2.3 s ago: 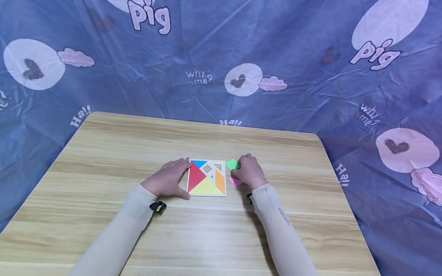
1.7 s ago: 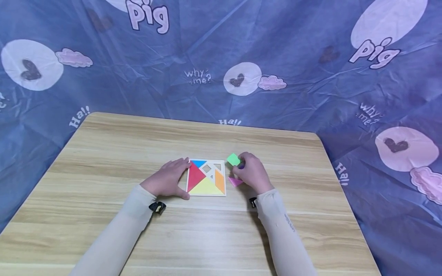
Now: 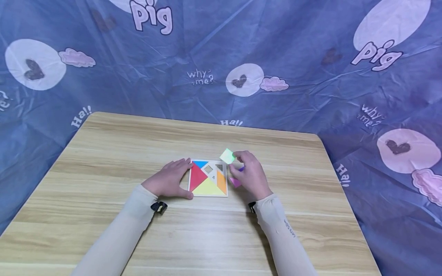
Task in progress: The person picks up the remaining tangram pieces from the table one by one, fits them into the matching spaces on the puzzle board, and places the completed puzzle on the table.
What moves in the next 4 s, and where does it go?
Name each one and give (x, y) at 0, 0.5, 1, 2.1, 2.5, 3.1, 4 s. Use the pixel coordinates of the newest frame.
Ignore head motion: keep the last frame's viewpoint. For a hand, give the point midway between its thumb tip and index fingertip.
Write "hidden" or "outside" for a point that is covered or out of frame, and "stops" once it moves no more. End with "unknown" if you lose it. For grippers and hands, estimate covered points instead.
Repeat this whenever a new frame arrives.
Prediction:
green square tangram piece: (228, 156) (228, 156) (226, 158) (212, 168) (209, 168) stops
right hand: (236, 161) (235, 161) (234, 162) (219, 172) (216, 173) (214, 176) (216, 171)

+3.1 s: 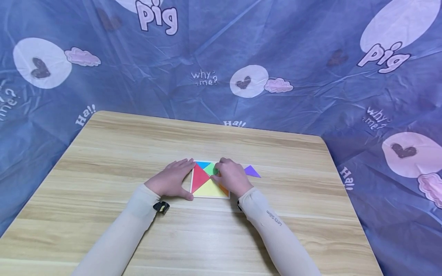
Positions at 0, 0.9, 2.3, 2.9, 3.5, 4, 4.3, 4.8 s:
right hand: (217, 177) (219, 172) (252, 167) (249, 171) (248, 174) (246, 178) (244, 180) (242, 185)

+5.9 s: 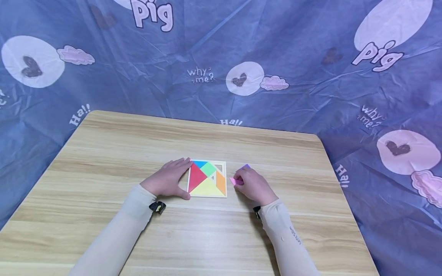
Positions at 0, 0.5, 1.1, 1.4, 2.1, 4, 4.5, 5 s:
small pink triangle tangram piece: (235, 181) (236, 181) (236, 181) (236, 180) (235, 179) (236, 170) stops
right hand: (240, 185) (240, 184) (240, 185) (240, 185) (242, 181) (243, 173) (242, 166) (243, 168)

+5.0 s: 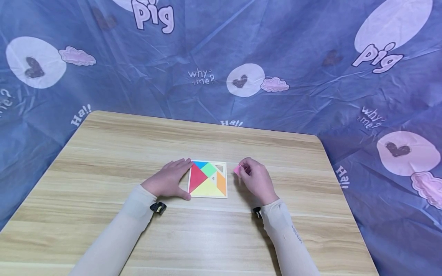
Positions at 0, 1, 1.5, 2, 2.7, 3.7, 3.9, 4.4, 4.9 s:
small pink triangle tangram piece: (237, 170) (232, 173) (229, 176) (220, 178) (214, 179) stops
right hand: (244, 169) (240, 169) (236, 171) (226, 174) (219, 175) (222, 177) (222, 182) (224, 187) (224, 189)

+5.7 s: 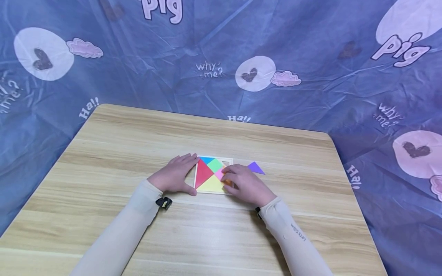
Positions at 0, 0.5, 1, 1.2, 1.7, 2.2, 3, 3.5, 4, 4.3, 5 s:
right hand: (227, 186) (225, 186) (233, 179) (241, 170) (258, 162) (256, 168) (239, 187) (253, 168) (265, 164) (263, 170) (260, 170)

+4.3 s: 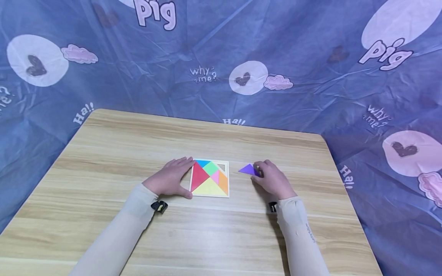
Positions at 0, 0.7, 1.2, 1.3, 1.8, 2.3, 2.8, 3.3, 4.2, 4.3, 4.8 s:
purple triangle tangram piece: (249, 170) (248, 172) (248, 173) (248, 173) (246, 175) (243, 172) (240, 169) (236, 167) (224, 167) (223, 167) (220, 169)
right hand: (258, 172) (254, 172) (255, 174) (255, 174) (254, 174) (252, 169) (250, 165) (246, 164) (236, 165) (235, 164) (231, 165)

